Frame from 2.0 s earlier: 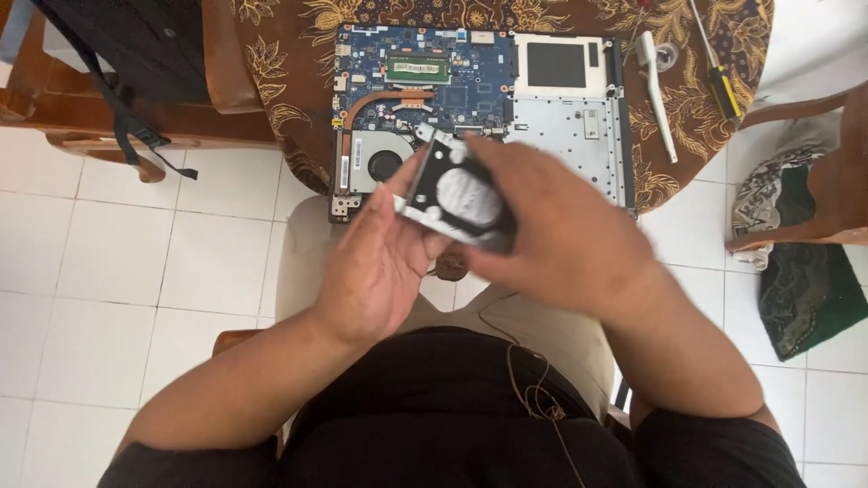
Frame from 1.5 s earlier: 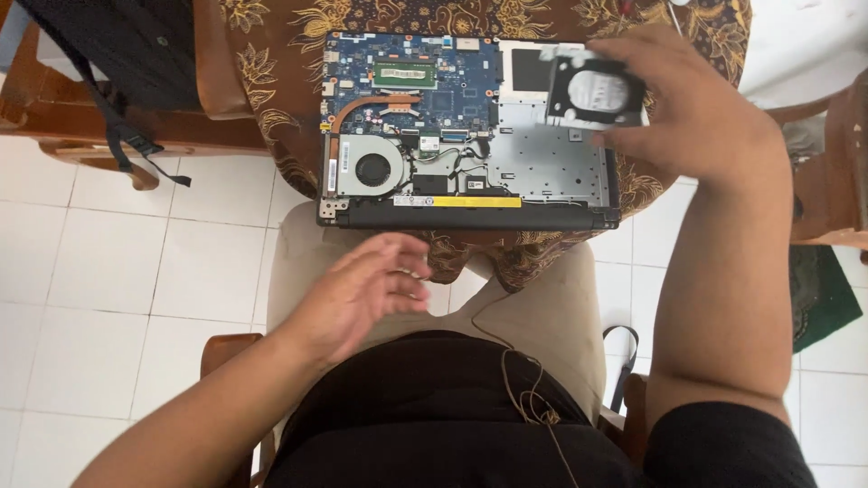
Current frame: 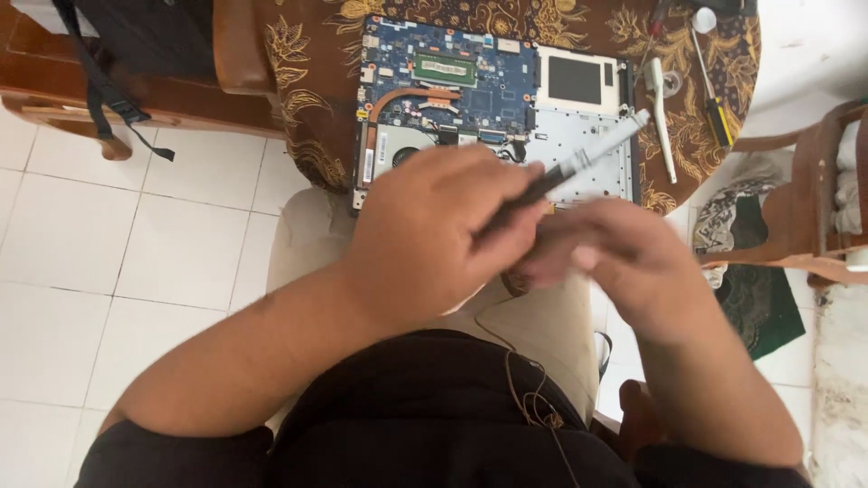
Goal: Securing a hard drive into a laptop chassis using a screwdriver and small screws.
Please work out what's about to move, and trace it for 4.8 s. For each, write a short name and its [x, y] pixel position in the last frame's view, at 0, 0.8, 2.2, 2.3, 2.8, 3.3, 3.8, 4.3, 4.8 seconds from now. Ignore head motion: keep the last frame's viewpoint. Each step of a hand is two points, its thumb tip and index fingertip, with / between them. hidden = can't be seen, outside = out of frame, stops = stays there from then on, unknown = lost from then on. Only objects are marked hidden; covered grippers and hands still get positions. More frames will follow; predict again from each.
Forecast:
hard drive in metal bracket: [563, 172] [619, 60] [580, 78] [579, 79] [575, 79] [576, 79] stops
open laptop chassis: [496, 122] [496, 122] [496, 122] [496, 122] [496, 122] [496, 122] [496, 122] [496, 122] [503, 141]
left hand: [540, 206]/[533, 205] [396, 78]/[400, 46] [373, 83]/[363, 40] [373, 82]/[362, 39] [372, 78]/[363, 39] [374, 78]/[367, 40] [373, 77]/[367, 39] [369, 241]/[374, 264] [436, 251]/[429, 262]
right hand: [569, 256]/[536, 240] [617, 111]/[639, 23] [589, 113]/[579, 50] [586, 114]/[578, 51] [575, 116]/[571, 52] [575, 113]/[572, 51] [569, 111]/[574, 49] [614, 81]/[618, 50] [588, 94]/[598, 47]

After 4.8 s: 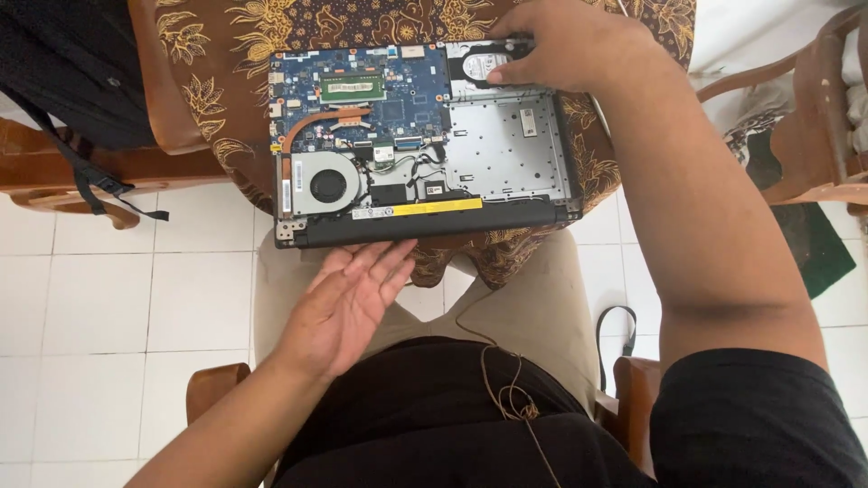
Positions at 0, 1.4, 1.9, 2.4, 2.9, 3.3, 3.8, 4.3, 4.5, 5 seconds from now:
hard drive in metal bracket: [486, 66] [513, 227] [508, 211] [426, 217] [491, 177] [497, 164] [496, 171] [489, 176] stops
open laptop chassis: [422, 144] [400, 215] [378, 73] [362, 103] [401, 129] [413, 113] [420, 118] [413, 118] stops
left hand: [361, 266]/[349, 280] [234, 155]/[271, 136] [258, 244]/[291, 166] [309, 263]/[299, 182] [254, 207]/[292, 196] [291, 212]/[316, 188] [311, 211]/[335, 204] [312, 203]/[330, 218] stops
right hand: [491, 79]/[496, 29] [509, 153]/[476, 133] [559, 149]/[540, 96] [477, 168]/[477, 126] [499, 140]/[486, 122] [506, 124]/[496, 106] [496, 127]/[509, 87] [492, 129]/[525, 92] [494, 129]/[526, 92] [497, 124]/[527, 91]

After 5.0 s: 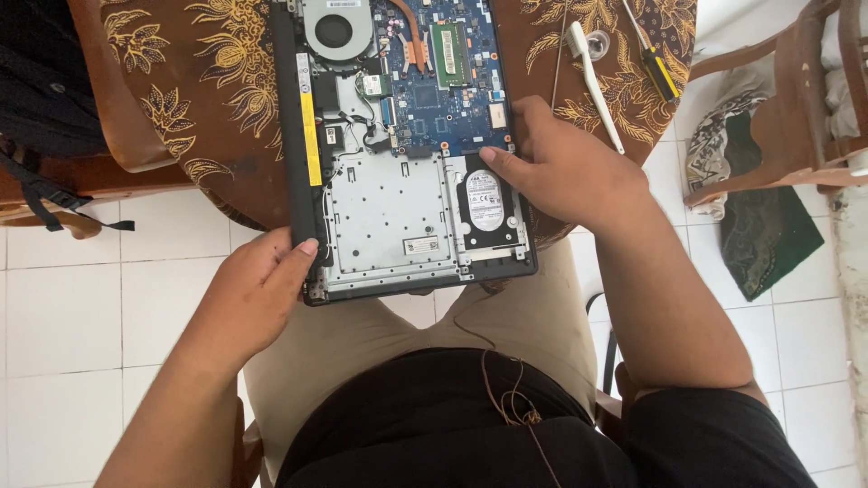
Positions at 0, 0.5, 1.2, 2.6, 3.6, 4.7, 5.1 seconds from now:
left hand: [297, 240]/[313, 249] [299, 229]/[276, 279] [283, 213]/[304, 267] [287, 212]/[271, 268] [292, 217]/[257, 267] [392, 345]/[397, 345] [382, 325]/[393, 328]
right hand: [497, 153]/[524, 112] [624, 50]/[606, 45] unknown

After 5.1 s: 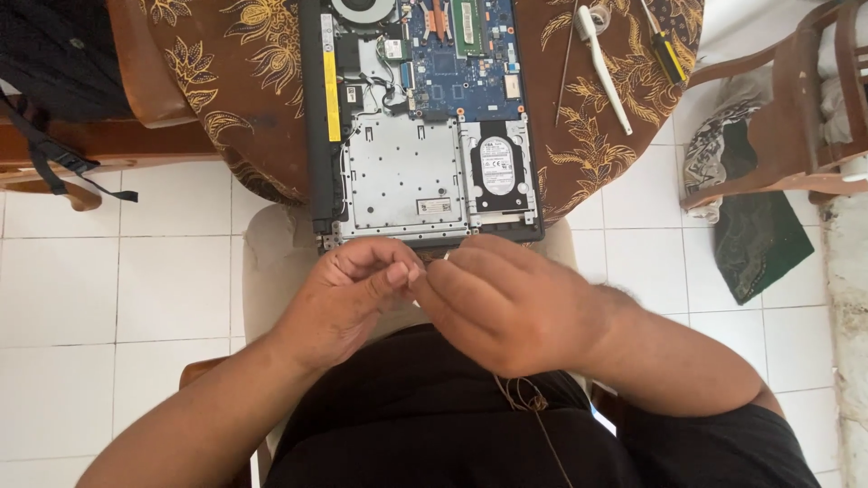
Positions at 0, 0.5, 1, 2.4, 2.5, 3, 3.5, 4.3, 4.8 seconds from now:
yellow and black screwdriver: [658, 37] [658, 37] [790, 18] [622, 278] [625, 269] [627, 200] [628, 158] [575, 140] [548, 136]
small screw: [412, 272] [362, 234] [391, 231] [464, 219] [465, 217] [462, 198] [479, 204] [495, 205] [482, 205]
left hand: [402, 271]/[411, 276] [356, 231]/[369, 253] [383, 232]/[395, 241] [447, 215]/[462, 221] [449, 213]/[463, 220] [449, 201]/[460, 203] [473, 215]/[465, 201] [480, 235]/[468, 200] [486, 235]/[485, 191]
right hand: [424, 291]/[420, 281] [682, 47]/[720, 19] [771, 33]/[754, 44] [728, 272]/[688, 230] [727, 268]/[693, 228] [664, 210]/[730, 193] [667, 169]/[689, 153] [622, 171]/[644, 151] [599, 170]/[634, 133]

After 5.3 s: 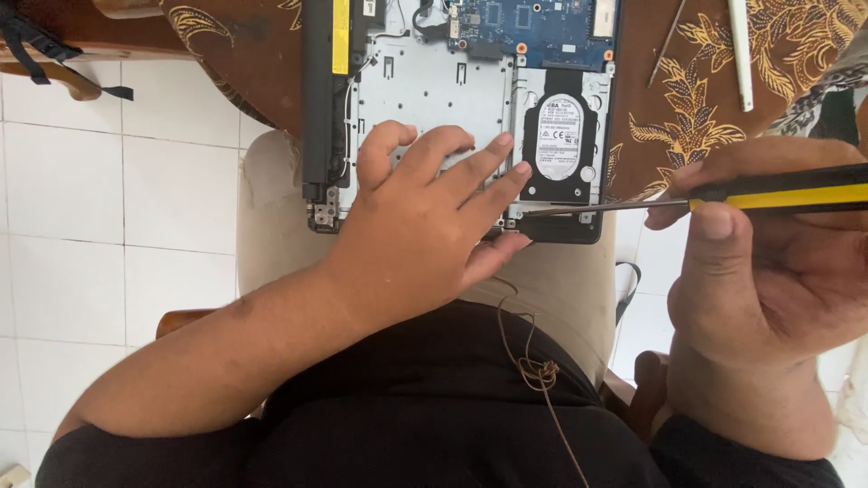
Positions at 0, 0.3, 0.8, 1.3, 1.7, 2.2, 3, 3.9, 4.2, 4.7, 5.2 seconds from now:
yellow and black screwdriver: [703, 201] [705, 200] [710, 201] [754, 198] [722, 197] [688, 193] [679, 194] [669, 201] [641, 212] [709, 182] [749, 173]
small screw: [521, 214] [521, 214] [522, 214] [551, 204] [530, 212] [515, 212] [513, 213] [513, 213] [509, 211] [509, 217] [518, 218]
left hand: [526, 232]/[516, 177] [525, 227]/[514, 173] [522, 215]/[519, 183] [522, 205]/[518, 184] [527, 226]/[518, 184] [526, 225]/[515, 180] [521, 224]/[513, 183] [522, 224]/[513, 184] [527, 226]/[514, 185] [527, 234]/[508, 192] [518, 207]/[509, 215]
right hand: [716, 196]/[716, 183] [719, 194]/[705, 193] [730, 188]/[707, 191] [795, 198]/[742, 178] [750, 185]/[716, 186] [705, 179]/[686, 188] [698, 182]/[678, 190] [675, 192]/[687, 190] [619, 219]/[782, 174] [735, 187]/[716, 163] [798, 176]/[762, 148]

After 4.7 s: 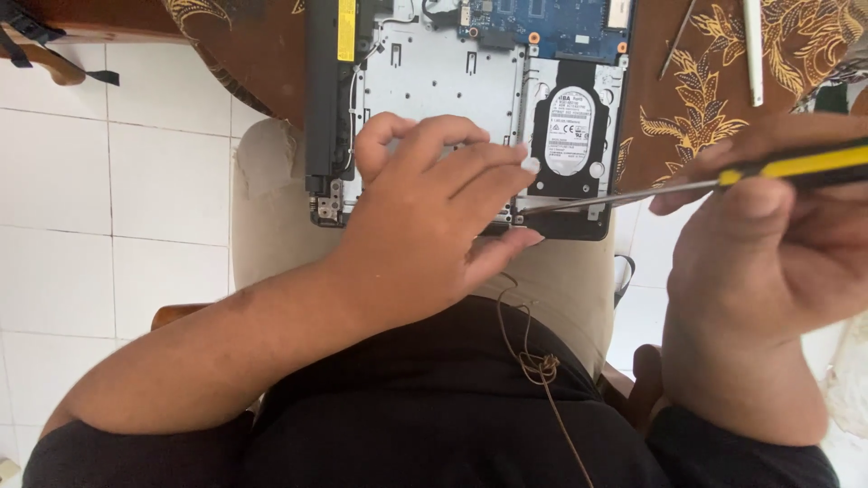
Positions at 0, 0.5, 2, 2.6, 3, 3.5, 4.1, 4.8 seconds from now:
yellow and black screwdriver: [732, 178] [771, 168] [771, 198] [702, 190] [696, 188] [661, 202] [642, 223] [642, 203]
left hand: [539, 229]/[521, 186] [533, 201]/[523, 209] [535, 238]/[534, 165] [535, 235]/[526, 174] stops
right hand: [764, 183]/[737, 157] [826, 172]/[783, 143] [817, 212]/[762, 172] [722, 186]/[700, 180] [714, 179]/[708, 171] [662, 200]/[778, 174] [649, 239]/[805, 199] [651, 228]/[836, 135]

